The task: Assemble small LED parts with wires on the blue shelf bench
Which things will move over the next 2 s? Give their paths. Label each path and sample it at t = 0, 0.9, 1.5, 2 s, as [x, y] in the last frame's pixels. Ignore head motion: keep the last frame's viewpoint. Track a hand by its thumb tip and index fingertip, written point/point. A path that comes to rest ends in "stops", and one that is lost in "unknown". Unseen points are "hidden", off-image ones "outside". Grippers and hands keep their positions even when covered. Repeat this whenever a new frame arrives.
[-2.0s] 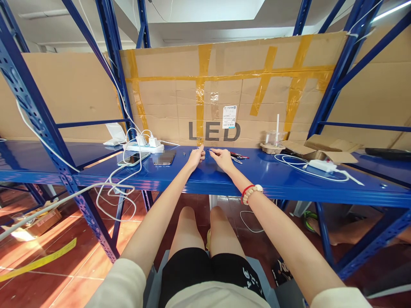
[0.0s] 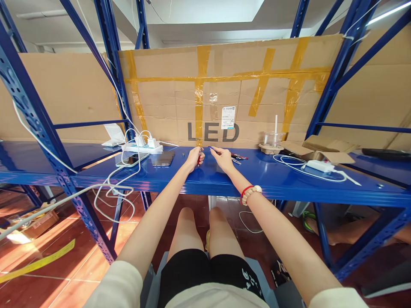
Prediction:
small blue wired part: [210, 147] [210, 149] [201, 150] [201, 151]
left hand: [202, 149]/[203, 150] [202, 144]/[201, 155] [204, 151]/[196, 156] [203, 149]/[197, 155]
right hand: [211, 149]/[208, 149] [208, 149]/[204, 148] [204, 151]/[198, 148] [204, 151]/[199, 150]

